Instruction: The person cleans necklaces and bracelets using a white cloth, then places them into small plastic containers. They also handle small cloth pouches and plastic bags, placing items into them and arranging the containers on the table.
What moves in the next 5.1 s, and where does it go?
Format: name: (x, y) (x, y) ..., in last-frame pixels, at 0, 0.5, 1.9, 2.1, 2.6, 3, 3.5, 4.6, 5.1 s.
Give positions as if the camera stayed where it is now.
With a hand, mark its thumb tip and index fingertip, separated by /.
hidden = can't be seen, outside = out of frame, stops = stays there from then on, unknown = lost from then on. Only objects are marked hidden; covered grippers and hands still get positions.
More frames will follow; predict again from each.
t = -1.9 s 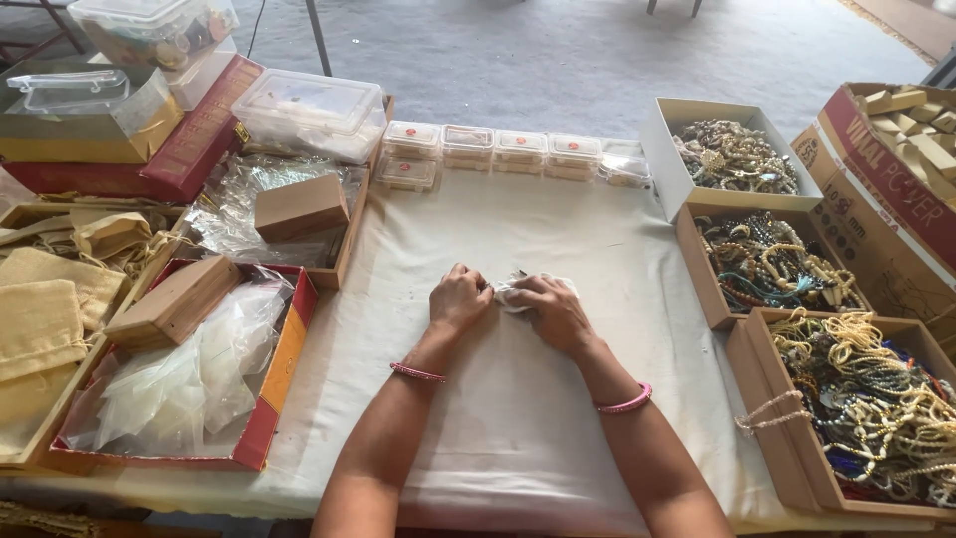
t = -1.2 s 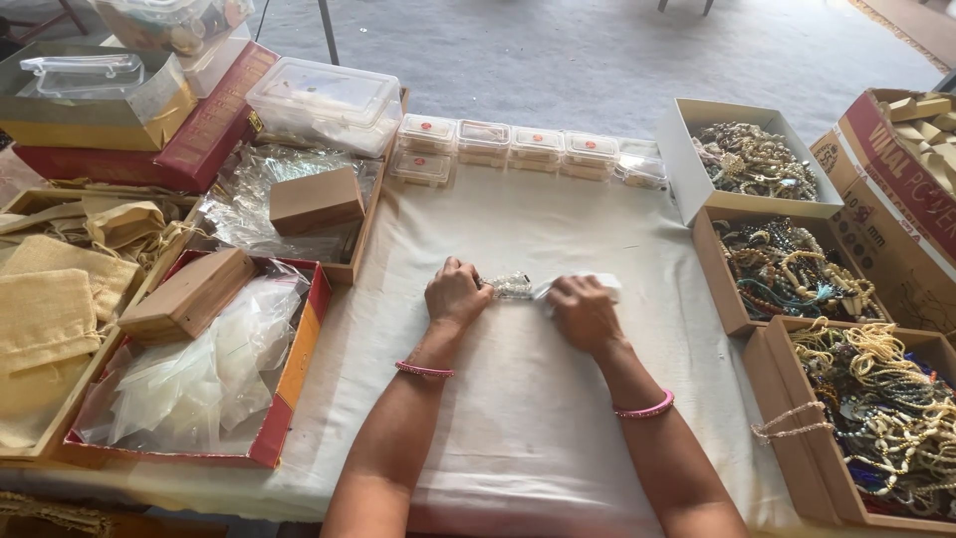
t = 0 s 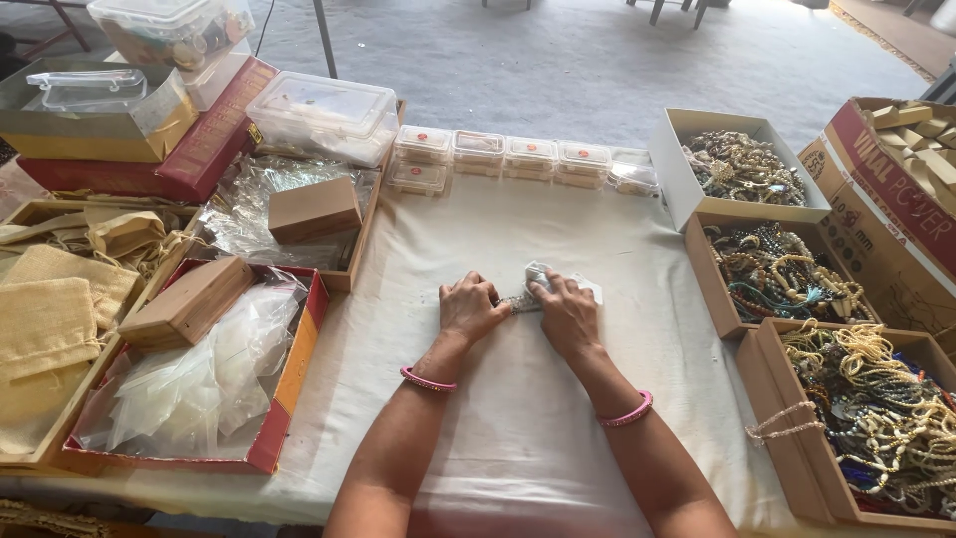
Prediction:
white cleaning cloth: (560, 285) (536, 284) (563, 299) (596, 298) (573, 294) (550, 278) (601, 289) (590, 297) (572, 294)
left hand: (507, 307)/(495, 304) (506, 307)/(495, 303) (501, 300)/(492, 297) (499, 302)/(490, 298) (500, 304)/(490, 300) (501, 299)/(489, 299) (502, 299)/(493, 294) (508, 303)/(511, 301) (514, 308)/(518, 300)
right hand: (551, 302)/(529, 283) (543, 298)/(523, 284) (543, 308)/(529, 299) (571, 293)/(564, 288) (555, 297)/(541, 295) (556, 295)/(542, 284) (586, 292)/(576, 282) (569, 295)/(562, 294) (557, 301)/(541, 290)

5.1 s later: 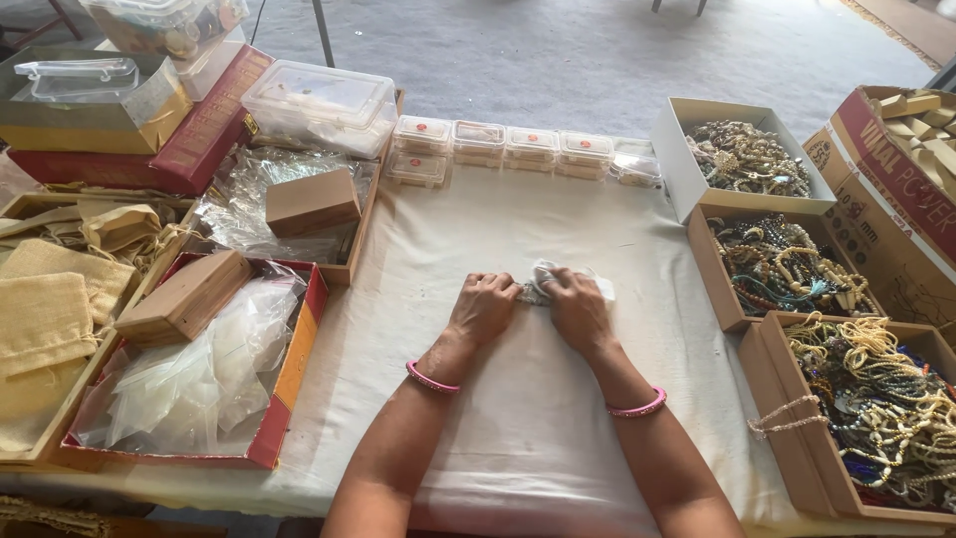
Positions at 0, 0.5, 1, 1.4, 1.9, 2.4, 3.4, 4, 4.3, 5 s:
white cleaning cloth: (571, 284) (554, 279) (584, 269) (607, 286) (597, 284) (584, 284) (595, 249) (530, 283) (603, 294) (595, 261)
left hand: (513, 298)/(517, 291) (519, 309)/(519, 302) (516, 317)/(515, 303) (516, 316)/(517, 300) (506, 311)/(509, 302) (511, 301)/(507, 295) (508, 273)/(506, 279) (497, 288)/(490, 283) (496, 291)/(488, 285) (517, 280)/(519, 283)
right hand: (555, 291)/(540, 281) (552, 290)/(536, 276) (576, 280)/(564, 263) (579, 282)/(574, 272) (570, 285)/(562, 276) (559, 293)/(547, 283) (586, 266)/(579, 256) (543, 297)/(523, 278) (572, 290)/(563, 289) (546, 284)/(557, 249)

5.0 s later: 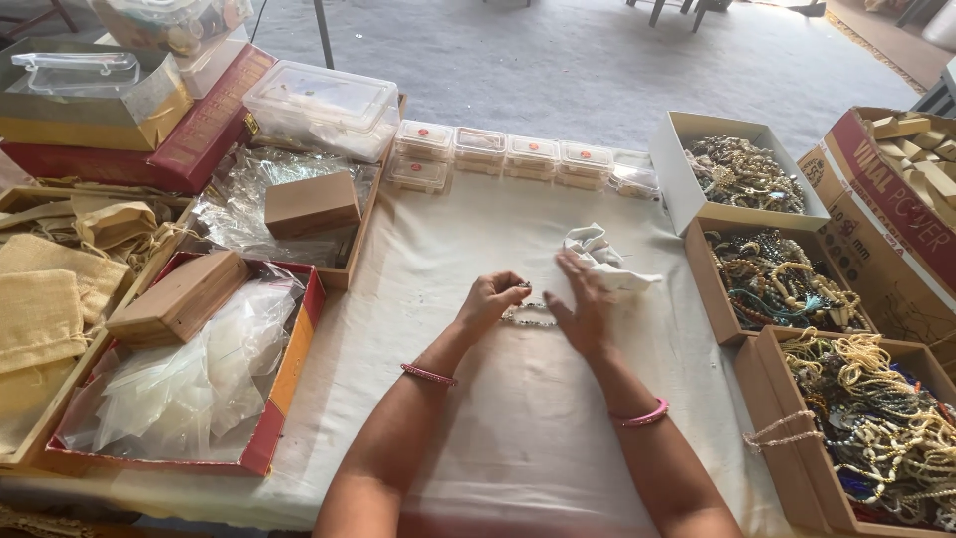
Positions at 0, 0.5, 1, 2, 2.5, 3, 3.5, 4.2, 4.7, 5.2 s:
beaded necklace: (527, 311) (525, 290) (531, 303) (520, 310) (526, 300) (517, 286) (519, 303) (532, 293) (544, 308) (538, 305)
left hand: (525, 286)/(526, 290) (511, 287)/(528, 256) (532, 302)/(530, 300) (522, 283)/(529, 290) (534, 293)/(532, 299) (507, 269)/(513, 271) (525, 283)/(522, 298) (541, 295)/(535, 289) (544, 308)/(543, 295) (487, 338)/(479, 318)
right hand: (554, 291)/(567, 256) (528, 300)/(537, 290) (539, 297)/(545, 291) (520, 307)/(519, 299) (542, 291)/(549, 286) (528, 304)/(539, 296) (523, 306)/(526, 300) (564, 279)/(526, 280) stops

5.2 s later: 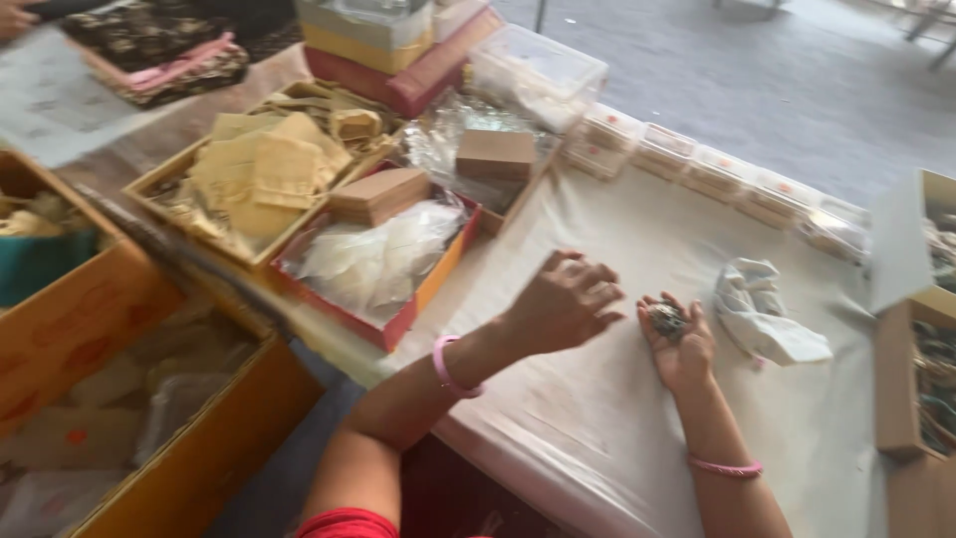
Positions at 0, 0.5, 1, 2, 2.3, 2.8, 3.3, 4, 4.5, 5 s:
beaded necklace: (668, 318) (665, 328) (666, 324) (647, 331) (647, 331) (647, 331) (647, 331) (635, 318) (631, 326) (637, 316)
small clear plastic bag: hidden hidden hidden (418, 220) (425, 225) (422, 232) (443, 244) (567, 314) (573, 228) (607, 293)
left hand: (614, 317)/(614, 295) (370, 235)/(365, 209) (408, 248)/(418, 221) (395, 232)/(395, 226) (390, 224)/(405, 211) (400, 233)/(409, 219) (406, 242)/(410, 226) (552, 294)/(548, 283) (584, 242)/(589, 238) (607, 278)/(615, 269)
right hand: (698, 303)/(665, 295) (691, 307)/(664, 303) (688, 304)/(663, 299) (536, 313)/(535, 292) (440, 261)/(432, 249) (429, 265)/(439, 253) (474, 261)/(482, 245) (623, 326)/(621, 294) (627, 323)/(619, 309) (618, 318)/(632, 294)

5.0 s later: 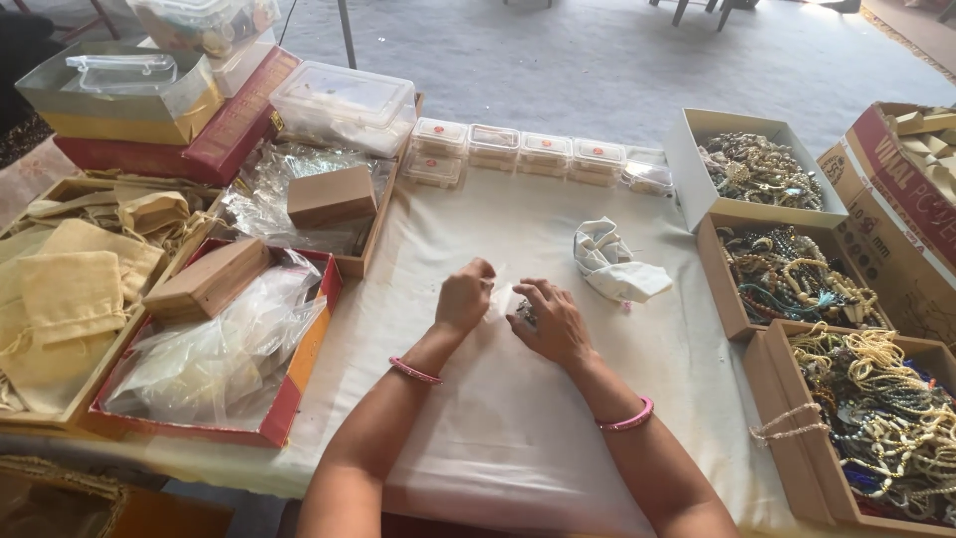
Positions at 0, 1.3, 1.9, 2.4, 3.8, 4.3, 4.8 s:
beaded necklace: (526, 312) hidden (521, 311) (514, 312) (511, 311) (517, 311) (498, 309)
small clear plastic bag: (496, 296) (480, 276) (486, 281) (489, 283) (497, 274) (502, 277) (486, 272)
left hand: (490, 282)/(495, 272) (493, 300)/(488, 299) (501, 297)/(499, 295) (498, 298)/(501, 294) (499, 297)/(504, 270) (505, 304)/(511, 280) (488, 296)/(491, 287)
right hand: (512, 318)/(516, 290) (516, 309)/(514, 298) (514, 312)/(508, 297) (517, 314)/(507, 296) (518, 313)/(508, 303) (516, 305)/(528, 291) (504, 323)/(496, 314)

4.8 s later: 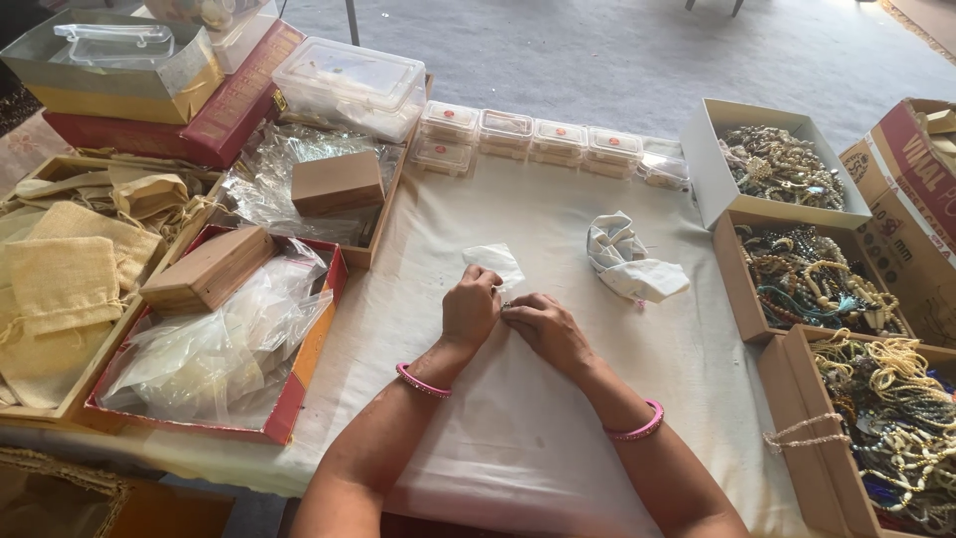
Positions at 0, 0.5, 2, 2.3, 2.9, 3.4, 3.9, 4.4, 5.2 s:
beaded necklace: (508, 309) (518, 289) (514, 293) (507, 295) (521, 305) (521, 285) (521, 310) (526, 309) (518, 299)
small clear plastic bag: (494, 267) (499, 271) (512, 291) (508, 292) (521, 305) (523, 283) (521, 301) (526, 308) (516, 296)
left hand: (495, 292)/(498, 283) (498, 296)/(507, 288) (518, 302)/(522, 274) (517, 302)/(525, 275) (532, 322)/(530, 305) (516, 282)/(506, 273) (510, 295)/(506, 289) (501, 306)/(512, 294) (506, 278)/(500, 271)
right hand: (512, 322)/(504, 312) (521, 297)/(519, 281) (524, 331)/(515, 291) (521, 326)/(521, 292) (541, 271)/(550, 255) (533, 294)/(529, 274) (528, 291)/(526, 281) (525, 317)/(524, 297) (522, 303)/(522, 279)

